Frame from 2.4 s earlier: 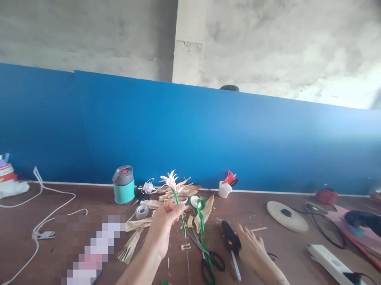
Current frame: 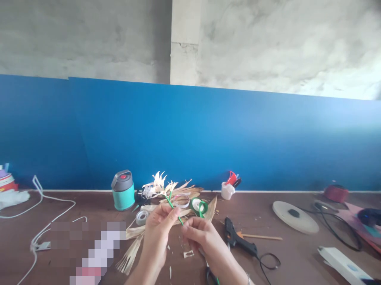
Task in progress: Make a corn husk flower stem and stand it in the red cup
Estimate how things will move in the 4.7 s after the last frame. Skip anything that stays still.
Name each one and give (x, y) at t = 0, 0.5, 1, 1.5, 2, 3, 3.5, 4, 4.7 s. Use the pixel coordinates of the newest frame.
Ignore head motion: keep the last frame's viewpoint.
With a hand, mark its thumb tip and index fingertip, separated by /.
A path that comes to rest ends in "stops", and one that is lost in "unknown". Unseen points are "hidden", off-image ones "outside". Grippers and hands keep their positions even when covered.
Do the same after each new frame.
corn husk flower with green stem: (169, 200) (171, 202) (171, 203) (176, 206) (180, 211) (189, 195) (190, 195) stops
left hand: (179, 207)/(172, 218) (181, 211)/(174, 221) (182, 216)/(176, 223) (182, 229)/(178, 233) (183, 237)/(179, 241) (183, 214)/(185, 210) (187, 210)/(185, 210) (187, 210)/(186, 216) (188, 212)/(187, 217)
right hand: (180, 226)/(185, 235) (183, 233)/(183, 237) (185, 240)/(180, 240) (187, 261)/(177, 258) (184, 270)/(178, 268) (185, 236)/(187, 236) (185, 231)/(188, 231) (185, 227)/(189, 228) (184, 227)/(190, 229)

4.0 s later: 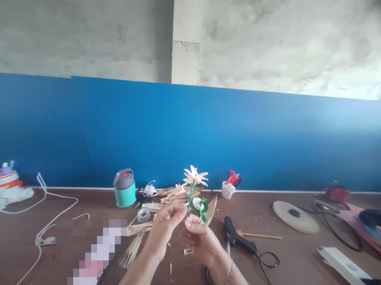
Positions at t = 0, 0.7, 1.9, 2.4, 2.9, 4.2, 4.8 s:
corn husk flower with green stem: (192, 192) (193, 192) (177, 193) (177, 192) (176, 192) (187, 199) (188, 205)
left hand: (187, 208)/(187, 214) (189, 211)/(188, 215) (184, 206)/(183, 211) (185, 206)/(182, 211) (184, 206)/(182, 209) (192, 215)/(188, 222) (194, 218)/(191, 222)
right hand: (186, 225)/(190, 226) (185, 225)/(190, 227) (181, 223)/(187, 226) (181, 224)/(186, 227) (180, 223)/(185, 226) (193, 198)/(189, 204) (187, 211)/(190, 213)

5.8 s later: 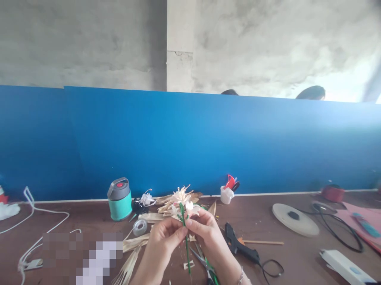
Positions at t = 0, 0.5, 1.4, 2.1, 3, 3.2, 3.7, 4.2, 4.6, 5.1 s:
corn husk flower with green stem: (183, 214) (182, 214) (180, 213) (183, 215) (187, 217) (190, 220) (193, 222) (193, 220) stops
left hand: (191, 224)/(187, 235) (188, 223)/(185, 234) (187, 222)/(184, 224) (191, 226)/(189, 232) (191, 227)/(188, 233) (193, 232)/(190, 237) (199, 236)/(196, 239) (197, 236)/(194, 237) (195, 233)/(193, 237) (192, 234)/(192, 237)
right hand: (186, 220)/(188, 220) (187, 221)/(187, 220) (185, 216)/(185, 216) (186, 222)/(188, 227) (195, 212)/(194, 213) (194, 216)/(195, 215) (196, 213)/(196, 216) (194, 213)/(197, 218) (197, 211)/(194, 220) (197, 213)/(190, 212)

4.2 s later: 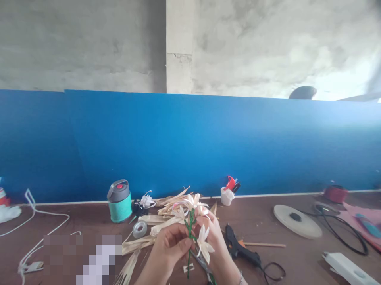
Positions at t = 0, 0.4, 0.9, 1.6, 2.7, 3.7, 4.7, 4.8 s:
corn husk flower with green stem: (192, 222) (189, 221) (189, 222) (183, 215) (180, 207) (185, 211) (188, 199) (184, 196)
left hand: (195, 238)/(193, 240) (193, 236)/(192, 239) (191, 237)/(191, 239) (188, 228)/(188, 228) (175, 206)/(176, 208) (175, 215)/(179, 214) (189, 228)/(191, 234) (186, 225)/(188, 229)
right hand: (193, 215)/(196, 220) (196, 213)/(193, 222) (196, 215)/(189, 214) (194, 214)/(186, 214) (182, 216)/(180, 213) (182, 215)/(178, 215) (188, 209)/(186, 205) (182, 213)/(180, 214)

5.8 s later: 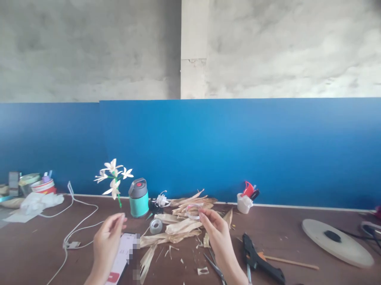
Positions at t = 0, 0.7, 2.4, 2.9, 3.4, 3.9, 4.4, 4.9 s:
corn husk flower with green stem: (115, 182) (195, 187) (187, 180) (185, 183) (182, 186) (157, 181) (169, 162) (178, 174)
red paper cup: hidden hidden (229, 205) (222, 201) (202, 182) (178, 196) (180, 198) (180, 198)
left hand: (125, 217)/(123, 216) (198, 231)/(196, 239) (191, 192)/(191, 192) unknown
right hand: (199, 212)/(197, 212) (190, 219)/(188, 225) (238, 213)/(234, 214) (229, 207)/(227, 209) (208, 187)/(204, 188) (181, 199)/(177, 201) (190, 202)/(184, 195) (198, 210)/(191, 209)

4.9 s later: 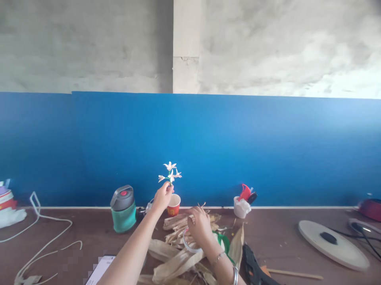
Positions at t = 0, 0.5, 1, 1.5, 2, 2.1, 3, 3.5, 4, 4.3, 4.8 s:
corn husk flower with green stem: (171, 177) (172, 181) (175, 183) (173, 181) (174, 182) (173, 179) (194, 191) (192, 192) (190, 192) (194, 191) (194, 190)
left hand: (173, 186)/(173, 188) (174, 192)/(176, 193) (176, 196)/(177, 200) (174, 194)/(174, 198) (174, 194)/(175, 197) (174, 192)/(174, 193) (178, 195)/(177, 192) (175, 195)/(172, 191) (178, 197)/(180, 196) (175, 195)/(173, 192) (178, 197)/(178, 193)
right hand: (192, 218)/(185, 216) (179, 209)/(174, 207) (180, 214)/(176, 204) (182, 215)/(178, 209) (181, 202)/(178, 198) (181, 196)/(179, 192) (191, 207)/(190, 208) (189, 208)/(189, 209) (189, 208)/(188, 210) (191, 207)/(191, 213) (192, 207)/(191, 215)

